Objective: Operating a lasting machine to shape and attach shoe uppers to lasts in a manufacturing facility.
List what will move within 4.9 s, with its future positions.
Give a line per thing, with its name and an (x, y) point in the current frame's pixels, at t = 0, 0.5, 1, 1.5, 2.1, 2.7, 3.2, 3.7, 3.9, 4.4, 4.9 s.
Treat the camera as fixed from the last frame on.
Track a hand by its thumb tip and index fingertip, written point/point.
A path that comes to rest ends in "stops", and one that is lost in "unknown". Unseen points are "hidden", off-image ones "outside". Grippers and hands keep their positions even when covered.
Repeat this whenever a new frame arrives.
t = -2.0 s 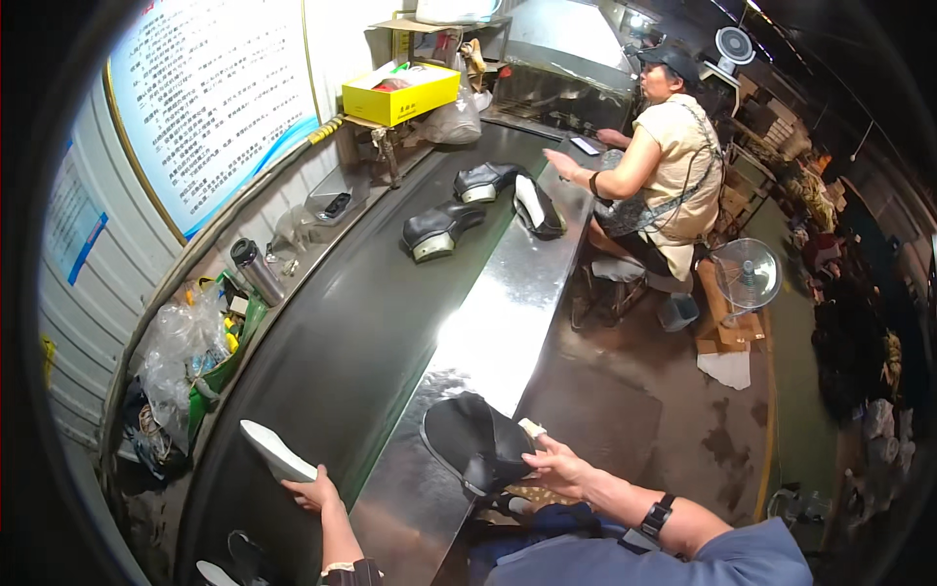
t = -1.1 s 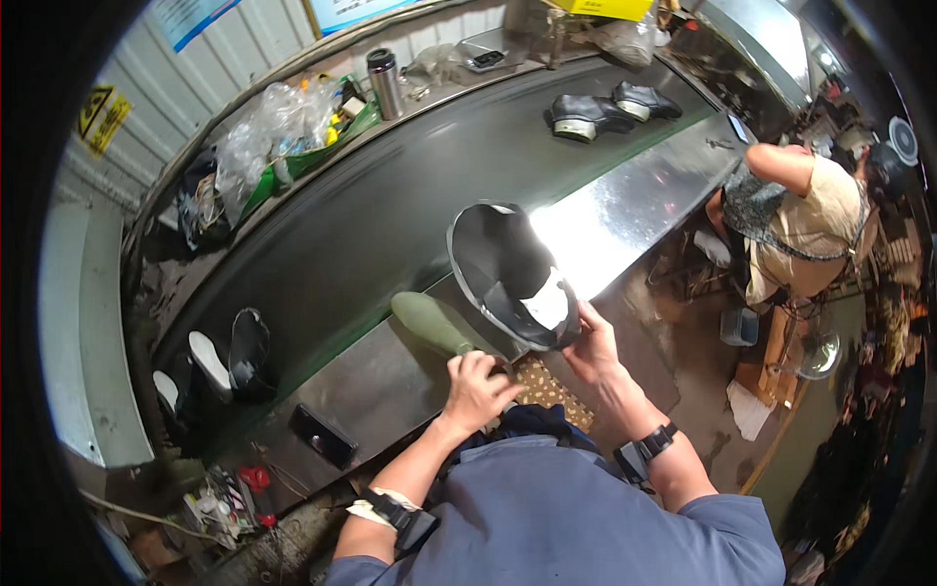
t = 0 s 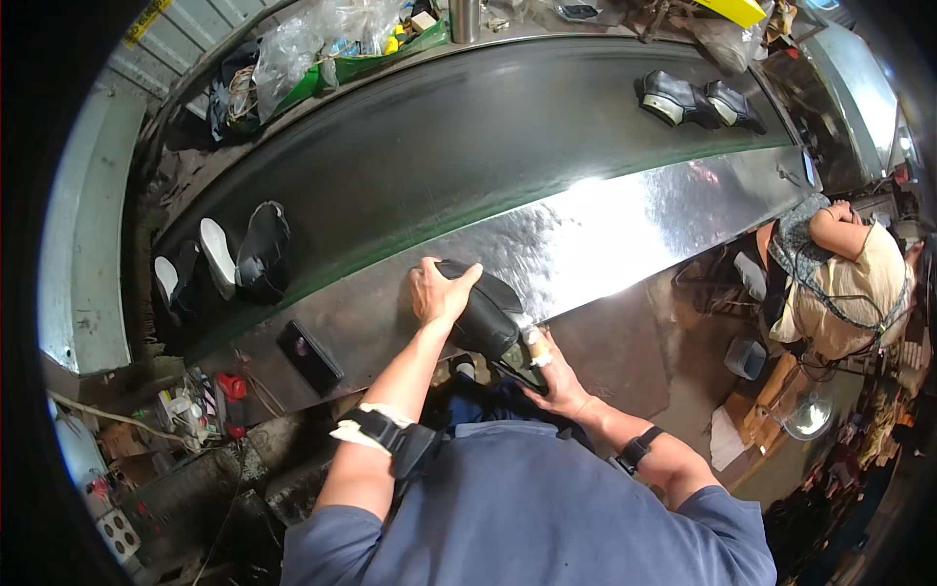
black leather shoe upper: (483, 311) (466, 329) (349, 457) outside outside outside outside stops
green shoe last: (520, 359) (511, 382) (407, 514) outside outside outside outside stops
left hand: (472, 270)/(433, 264) (432, 280)/(417, 289) (285, 427)/(286, 433) outside outside outside outside outside outside outside outside
right hand: (523, 383)/(529, 339) (521, 347)/(531, 298) (355, 421)/(344, 388) (323, 580)/(311, 554) outside/(315, 584) (315, 585)/(309, 578) outside/(303, 568) outside/(305, 568) (309, 570)/(304, 557) (297, 462)/(279, 433) (292, 533)/(290, 522)

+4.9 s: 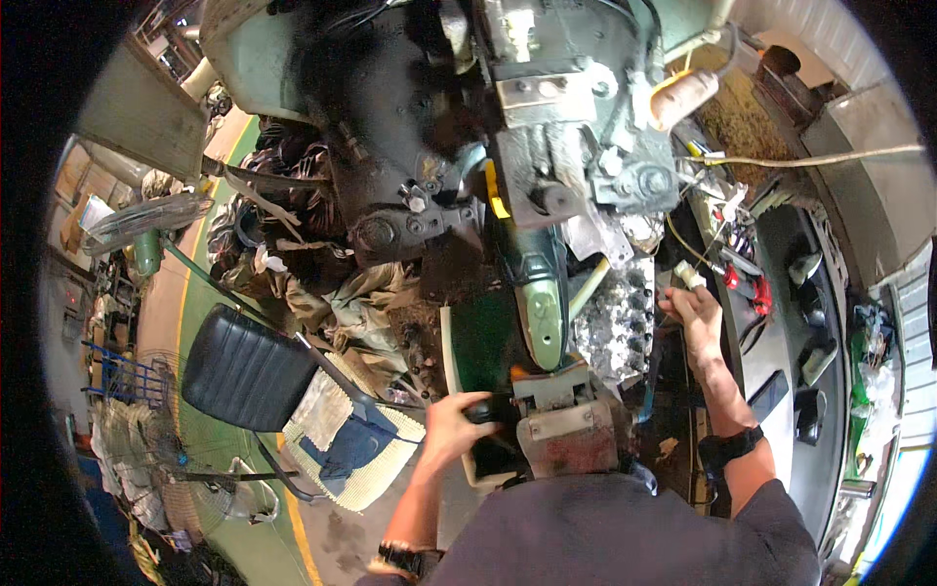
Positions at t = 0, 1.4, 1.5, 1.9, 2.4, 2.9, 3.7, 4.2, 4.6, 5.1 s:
black leather shoe on green last: (495, 412) (773, 554) outside stops
black leather shoe upper: (810, 416) (810, 416) (810, 416) (804, 427) (784, 510) (772, 532) (772, 475) (755, 496) (752, 496) (768, 458)
green shoe last: (817, 363) (817, 363) (817, 363) (817, 363) (813, 377) (812, 429) (752, 502) (733, 526) (736, 527) (751, 510)
left hand: (497, 426)/(485, 395) (817, 557)/(833, 559) unknown
right hand: (676, 291)/(674, 287) (784, 560)/(782, 553) (782, 553)/(781, 549) (799, 435)/(787, 461) (766, 543)/(756, 541) (737, 569)/(742, 556) (729, 509)/(748, 511) (704, 525)/(729, 525) (706, 525)/(731, 521) (773, 470)/(768, 458)

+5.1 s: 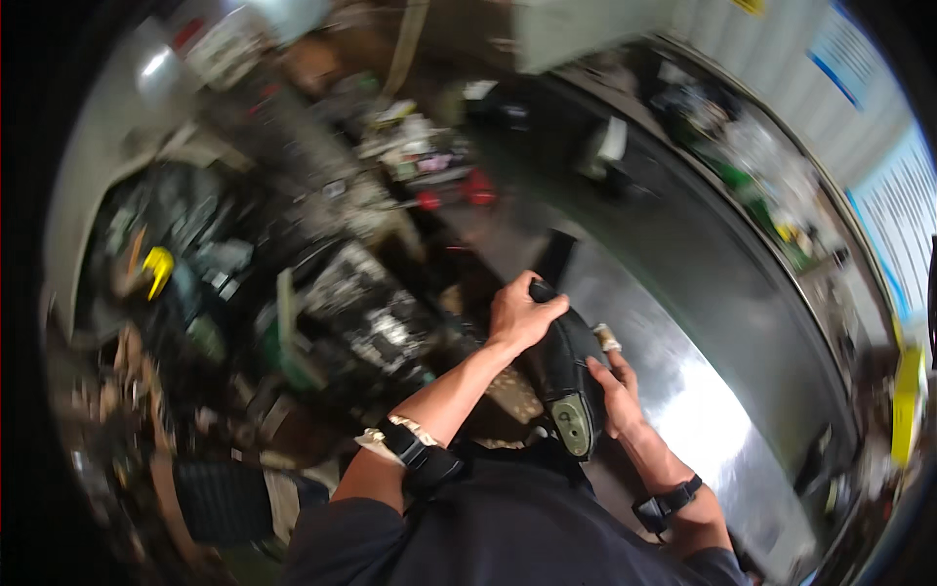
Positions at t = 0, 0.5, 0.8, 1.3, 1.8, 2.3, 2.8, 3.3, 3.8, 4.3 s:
black leather shoe upper: (183, 300) (162, 323) (186, 333) hidden hidden hidden hidden (330, 438) (218, 464) (160, 387)
green shoe last: (205, 340) (199, 339) (233, 367) hidden hidden hidden hidden hidden (241, 468) (177, 416)
black leather shoe upper: (564, 352) (227, 372) (199, 356) (193, 325) (202, 313) (220, 311) (224, 310) (229, 304) (229, 304) hidden
green shoe last: (572, 423) (302, 417) (256, 402) (212, 361) (214, 351) (226, 354) (222, 354) (219, 352) (219, 352) hidden
left hand: (563, 298)/(542, 288) (222, 325)/(182, 330) (259, 366)/(221, 350) (222, 345)/(232, 337) (226, 341)/(235, 331) (237, 338)/(246, 329) (247, 345)/(259, 337) (328, 431)/(325, 419) (206, 470)/(206, 458) (160, 351)/(173, 335)
right hand: (592, 358)/(603, 343) (325, 346)/(335, 327) (272, 335)/(297, 311) (247, 308)/(255, 297) (254, 306)/(262, 294) (260, 303)/(279, 279) (248, 298)/(259, 293) (301, 269)/(305, 267) (242, 390)/(230, 357) (254, 452)/(211, 368)

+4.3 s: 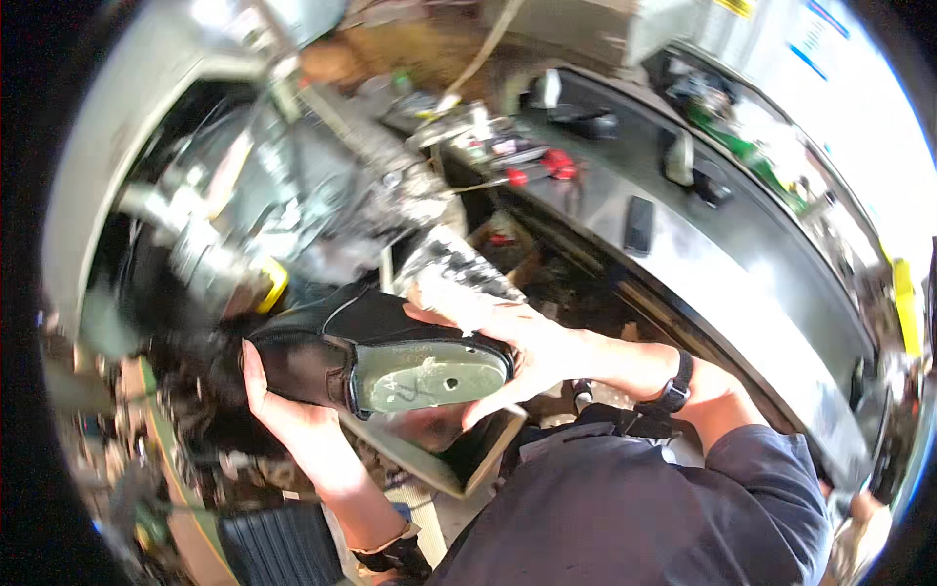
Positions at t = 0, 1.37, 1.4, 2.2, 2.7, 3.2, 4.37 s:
black leather shoe upper: (344, 352) (850, 338) stops
green shoe last: (432, 377) (850, 312) stops
black leather shoe upper: (712, 186) (712, 186) (715, 194) (722, 311) (741, 309) (764, 318) (707, 302)
green shoe last: (679, 158) (679, 158) (679, 158) (677, 172) (731, 224) (742, 290) (719, 338)
left hand: (245, 344)/(265, 319) (698, 215)/(706, 188) (702, 207)/(717, 180) (658, 198)/(651, 163) (702, 242)/(717, 240) (739, 293)/(735, 296) (702, 280)/(687, 272)
right hand: (477, 429)/(427, 313) (722, 334)/(728, 336) (720, 335)/(727, 338) (740, 340)/(731, 349) (760, 347)/(753, 341) (775, 344)/(772, 339) (689, 359)/(716, 334)

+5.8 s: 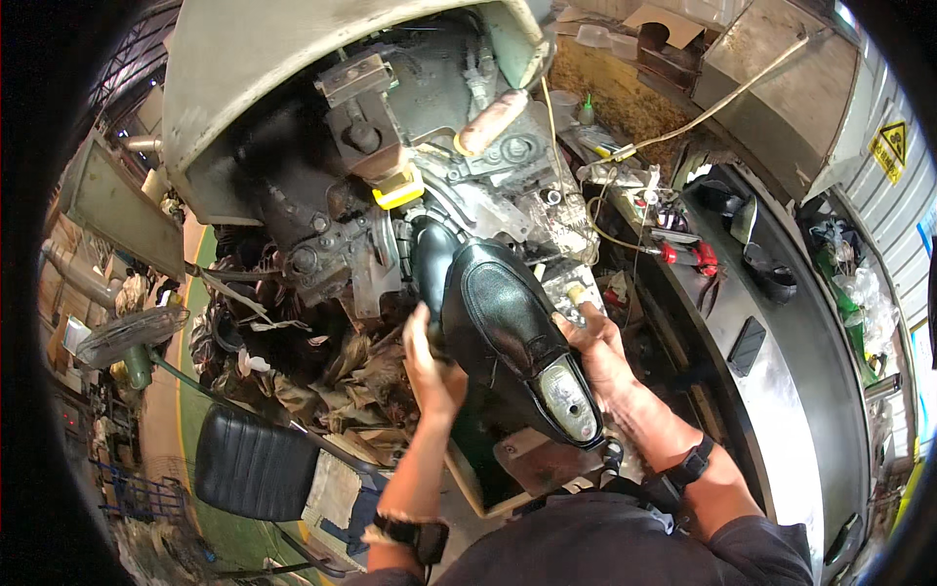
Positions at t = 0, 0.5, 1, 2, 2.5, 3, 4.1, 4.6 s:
black leather shoe upper: (432, 264) hidden hidden hidden (424, 470) (464, 419) (861, 496) (861, 496)
green shoe last: hidden hidden hidden hidden hidden (567, 465) (834, 501) hidden
black leather shoe upper: (501, 322) (434, 265) (437, 263) (445, 274) stops
green shoe last: (567, 401) (477, 325) (478, 323) stops
black leather shoe upper: (770, 274) (770, 274) (770, 274) (770, 274) (770, 274) (770, 274) (770, 274) (801, 320)
left hand: (452, 338)/(418, 302) (422, 307)/(435, 307) (425, 312)/(438, 305) (501, 493)/(497, 455) (434, 482)/(432, 453) (455, 368)/(426, 316) (676, 422)/(662, 409) (701, 400)/(691, 389)
right hand: (557, 315)/(568, 300) (485, 271)/(496, 261) (486, 278)/(500, 265) (592, 277)/(589, 278) (557, 319)/(554, 290) (541, 473)/(552, 407) (815, 446)/(814, 445) (806, 348)/(797, 346)

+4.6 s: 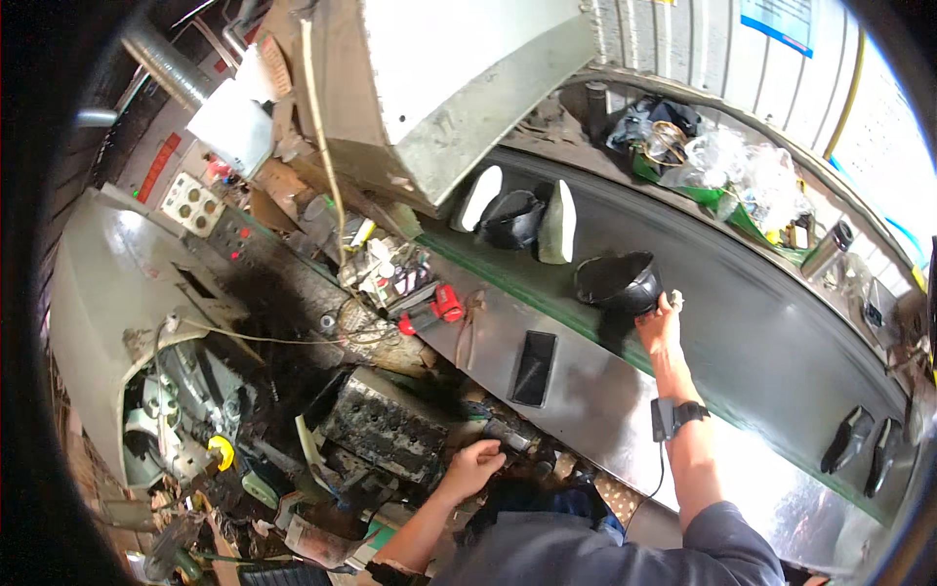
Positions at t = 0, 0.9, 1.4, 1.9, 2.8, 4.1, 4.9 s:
black leather shoe upper: (618, 283) (679, 486) (704, 441) (630, 408) (600, 451) (272, 461) (278, 442)
green shoe last: (556, 223) (603, 254) (634, 410) (624, 457) (605, 508) (294, 503) (298, 486)
left hand: (504, 456)/(498, 442) (581, 295)/(595, 267) (621, 485)/(631, 482) (639, 354)/(632, 355) (610, 403)/(597, 396) (257, 501)/(266, 490) (267, 475)/(273, 465)
right hand: (670, 291)/(664, 291) (676, 552)/(673, 535) (714, 498)/(714, 485) (604, 474)/(641, 460) (631, 470)/(649, 455) (269, 465)/(285, 438) (276, 446)/(290, 417)

